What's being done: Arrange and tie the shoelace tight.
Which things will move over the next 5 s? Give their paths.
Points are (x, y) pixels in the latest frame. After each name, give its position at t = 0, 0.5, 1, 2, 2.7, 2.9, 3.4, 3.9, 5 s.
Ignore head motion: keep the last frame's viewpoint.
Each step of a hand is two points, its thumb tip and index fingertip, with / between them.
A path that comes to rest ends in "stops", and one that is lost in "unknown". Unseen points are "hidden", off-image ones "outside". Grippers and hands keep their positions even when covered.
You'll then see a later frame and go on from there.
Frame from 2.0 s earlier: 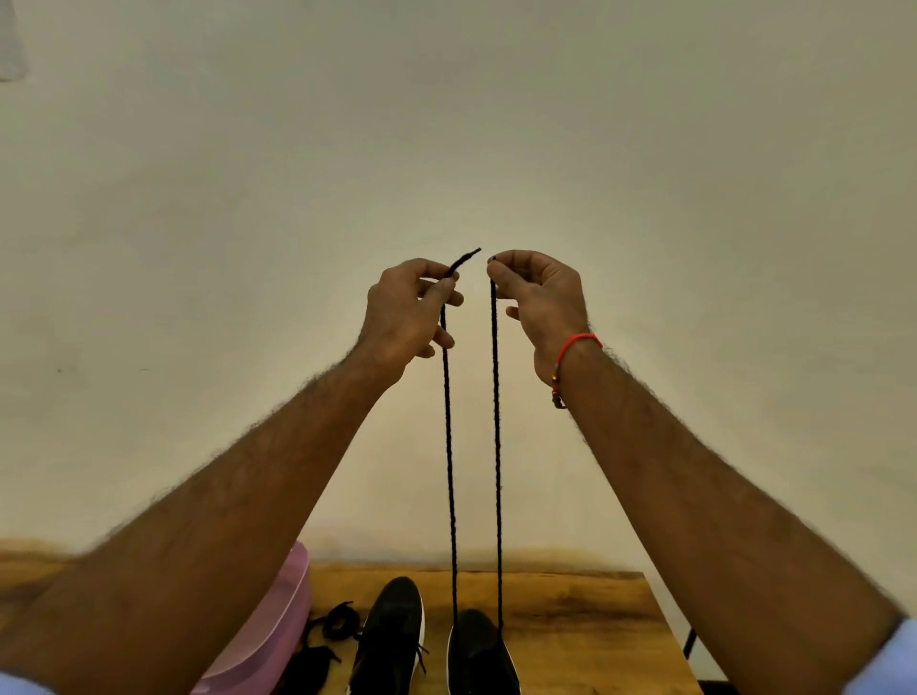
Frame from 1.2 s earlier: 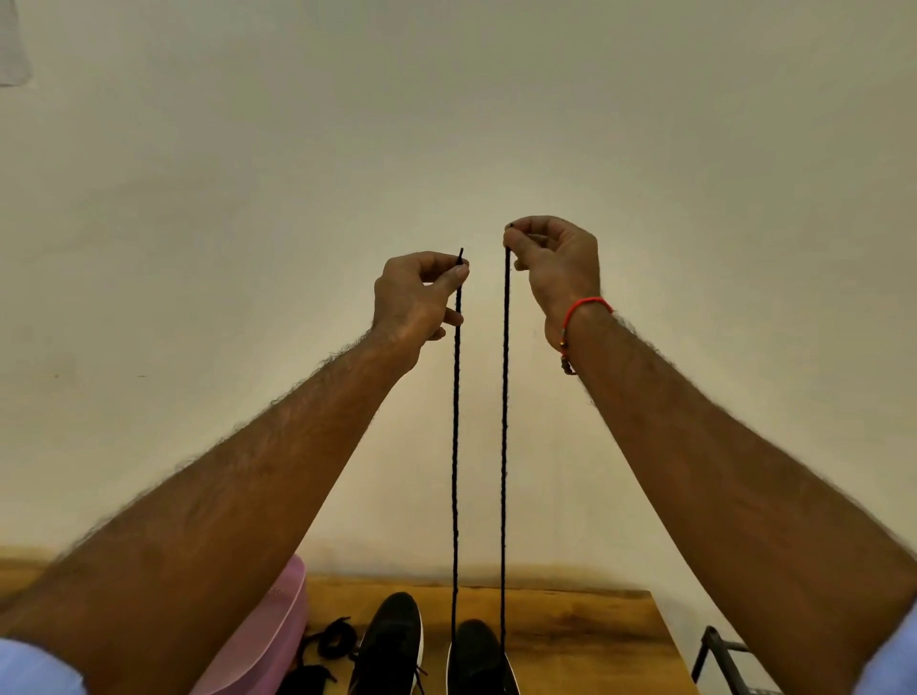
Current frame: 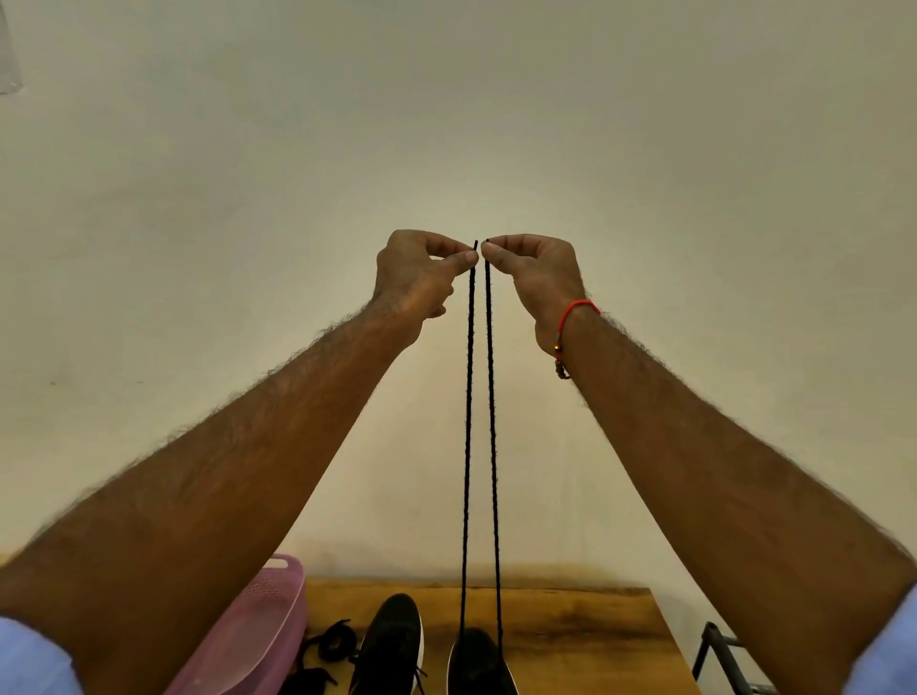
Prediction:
black shoelace: (493, 451) (509, 496) (542, 668) (466, 691) (456, 689) (454, 687) (429, 650) (448, 683) (442, 682)
black sneaker with white sole: (480, 668) (480, 668) (480, 668) outside outside outside outside outside outside
left hand: (475, 248)/(466, 247) (433, 321)/(431, 323) (441, 581)/(449, 575) outside (447, 682)/outside (452, 691)/(456, 688) (369, 589)/(373, 585) (441, 672)/(454, 664) (436, 673)/(437, 683)
right hand: (485, 248)/(487, 246) (520, 316)/(523, 313) (504, 561)/(504, 549) (467, 685)/(469, 684) (458, 687)/(462, 685) (464, 685)/(459, 664) (452, 682)/(454, 678) (456, 673)/(458, 677) (457, 667)/(445, 645)

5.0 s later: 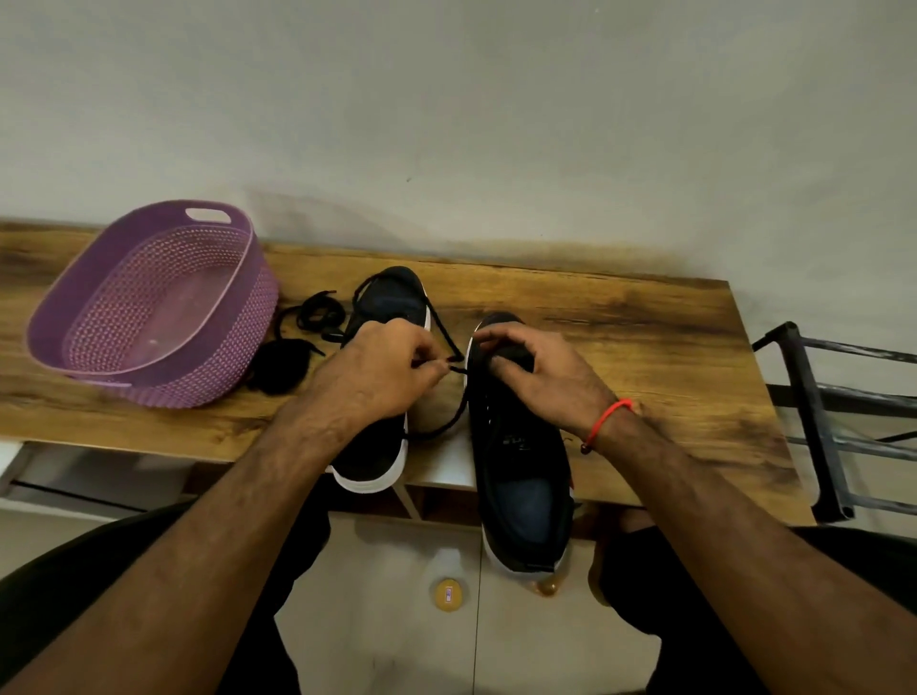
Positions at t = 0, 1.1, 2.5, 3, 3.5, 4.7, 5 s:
black shoelace: (457, 368) (464, 375) (541, 367) (547, 369) (548, 366) (550, 370) (556, 383)
left hand: (448, 358)/(449, 369) (498, 319)/(505, 305) (527, 371)/(525, 362) (537, 367)/(528, 359) (539, 371)/(528, 360) (480, 370)/(466, 374) (473, 375)/(471, 371)
right hand: (480, 356)/(463, 330) (488, 330)/(478, 311) (551, 371)/(552, 388) (560, 377)/(550, 389) (555, 373)/(550, 382) (582, 363)/(589, 374) (587, 365)/(585, 345)

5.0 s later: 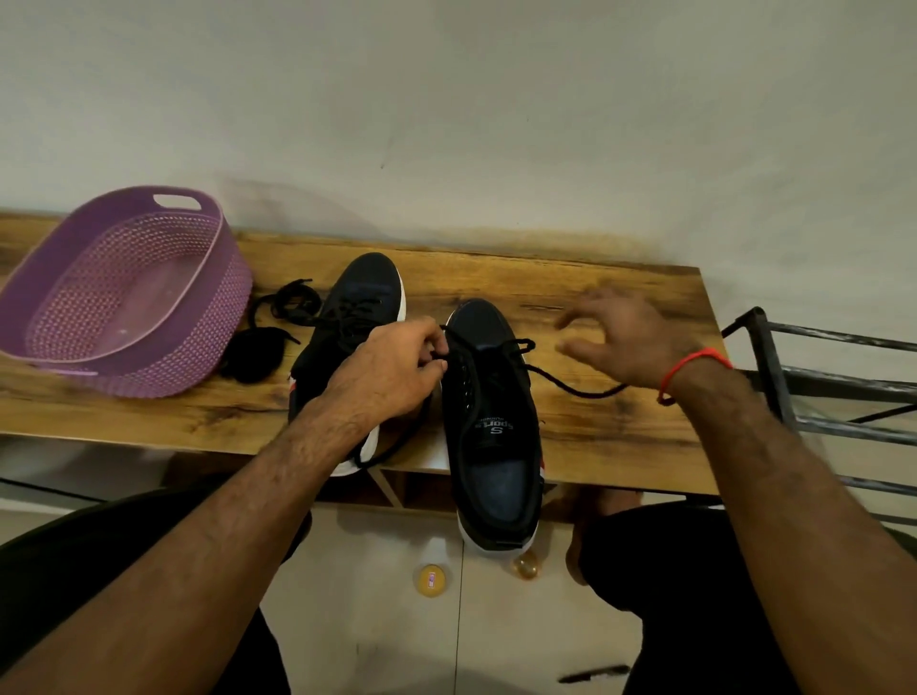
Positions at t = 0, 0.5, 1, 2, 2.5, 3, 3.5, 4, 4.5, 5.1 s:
black shoelace: (527, 365) (536, 363) (539, 373) (519, 376) (523, 362) (525, 355) (567, 264) outside outside outside
left hand: (446, 359)/(444, 355) (450, 363)/(446, 357) (455, 365)/(442, 361) (419, 389)/(421, 354) (435, 351)/(426, 354) (436, 325)/(434, 325) (465, 135)/(536, 159) unknown
right hand: (558, 348)/(556, 328) (615, 365)/(629, 361) (609, 400)/(614, 399) (525, 379)/(524, 377) (542, 358)/(543, 360) (533, 341)/(529, 338) (610, 191)/(556, 149) unknown

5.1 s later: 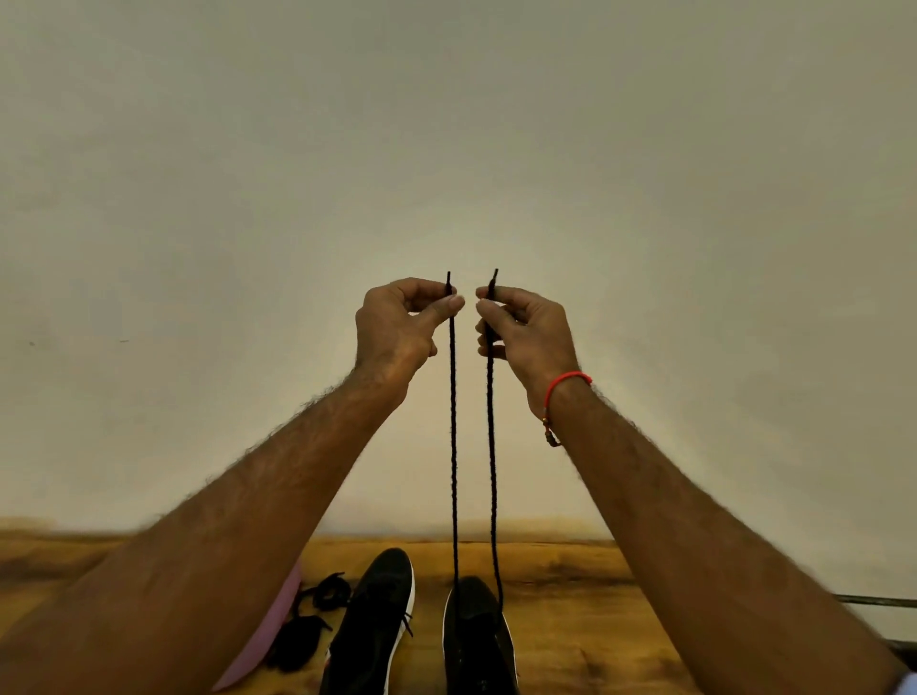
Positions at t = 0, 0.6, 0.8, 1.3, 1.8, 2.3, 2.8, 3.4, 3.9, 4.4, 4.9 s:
black shoelace: (491, 437) (473, 427) (471, 422) (471, 419) (479, 417) (481, 445) (527, 613) (464, 597) (467, 615) (463, 626) (448, 625)
left hand: (455, 296)/(448, 289) (451, 280)/(442, 280) (446, 272)/(439, 272) (449, 261)/(440, 264) (456, 260)/(449, 263) (425, 308)/(422, 312) (454, 527)/(450, 528) (465, 613)/(449, 614) (440, 600)/(423, 596) (457, 622)/(450, 639) (444, 631)/(454, 640)
right hand: (485, 304)/(477, 298) (468, 279)/(466, 280) (461, 273)/(462, 274) (460, 267)/(459, 268) (467, 266)/(465, 267) (509, 300)/(506, 303) (508, 513)/(503, 509) (483, 596)/(480, 596) (484, 605)/(482, 605) (467, 627)/(465, 623) (457, 636)/(456, 633)

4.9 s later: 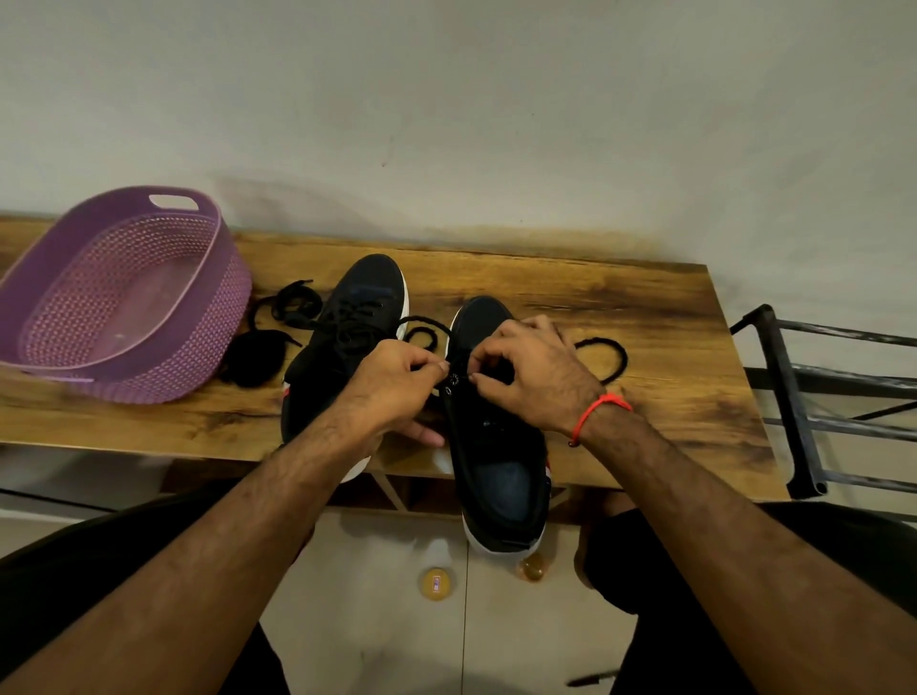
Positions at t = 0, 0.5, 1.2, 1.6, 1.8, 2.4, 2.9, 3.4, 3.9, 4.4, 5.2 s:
black shoelace: (456, 358) (455, 361) (419, 338) (432, 337) (436, 353) (435, 360) (418, 339) (429, 357) (424, 334) (423, 375) (411, 359)
left hand: (449, 365)/(462, 375) (453, 362)/(460, 369) (341, 254)/(352, 261) (452, 377)/(448, 377) (447, 361)/(444, 371) (463, 360)/(453, 326) (414, 259)/(405, 248) (407, 352)/(439, 331) (450, 379)/(443, 367) (437, 314)/(439, 313) (402, 267)/(414, 262)
right hand: (468, 373)/(466, 368) (461, 375)/(463, 374) (457, 351)/(450, 338) (461, 340)/(461, 344) (454, 355)/(445, 347) (456, 331)/(452, 326) (447, 367)/(444, 352) (447, 374)/(447, 363) (471, 328)/(464, 334) (471, 384)/(456, 358) (521, 273)/(516, 279)

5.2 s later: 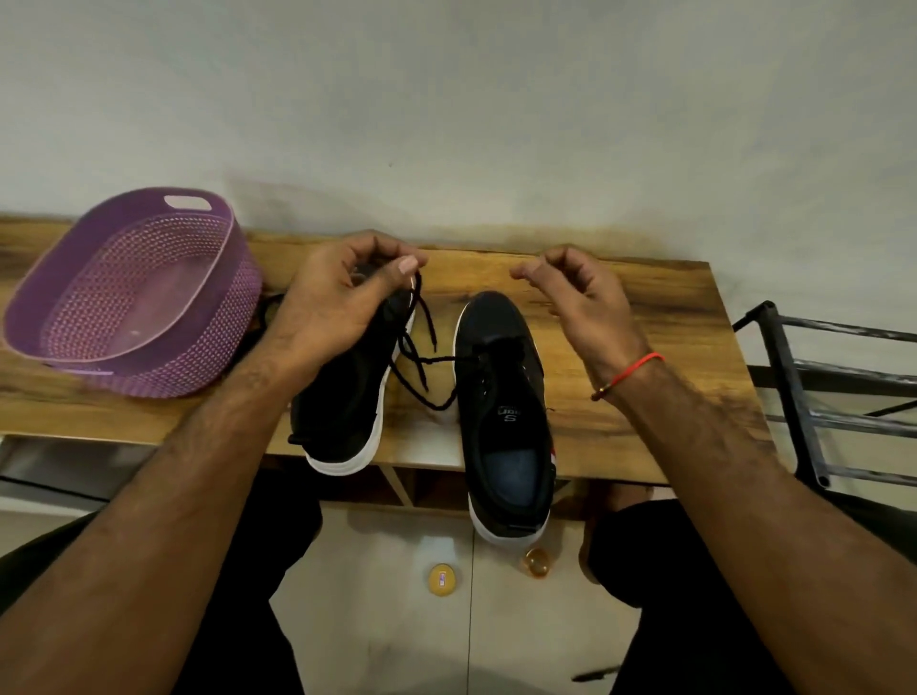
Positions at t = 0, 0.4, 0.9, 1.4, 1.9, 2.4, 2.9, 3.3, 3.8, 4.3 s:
black shoelace: (418, 351) (496, 251) (507, 236) (413, 292) (470, 323) (488, 328) (543, 350) (500, 358) stops
left hand: (410, 261)/(421, 256) (406, 274)/(421, 258) (336, 218)/(328, 227) (307, 194)/(304, 177) (521, 359)/(522, 352) (527, 362)/(523, 352) (458, 304)/(470, 296) (434, 315)/(439, 312) (442, 323)/(443, 321) (447, 327)/(443, 327)
right hand: (525, 267)/(520, 273) (564, 237)/(548, 258) (592, 232)/(573, 249) (507, 312)/(508, 273) (531, 361)/(533, 372) (533, 363)/(533, 372) (613, 282)/(599, 287) (543, 385)/(547, 372) (538, 367)/(544, 368) (526, 366)/(526, 368)

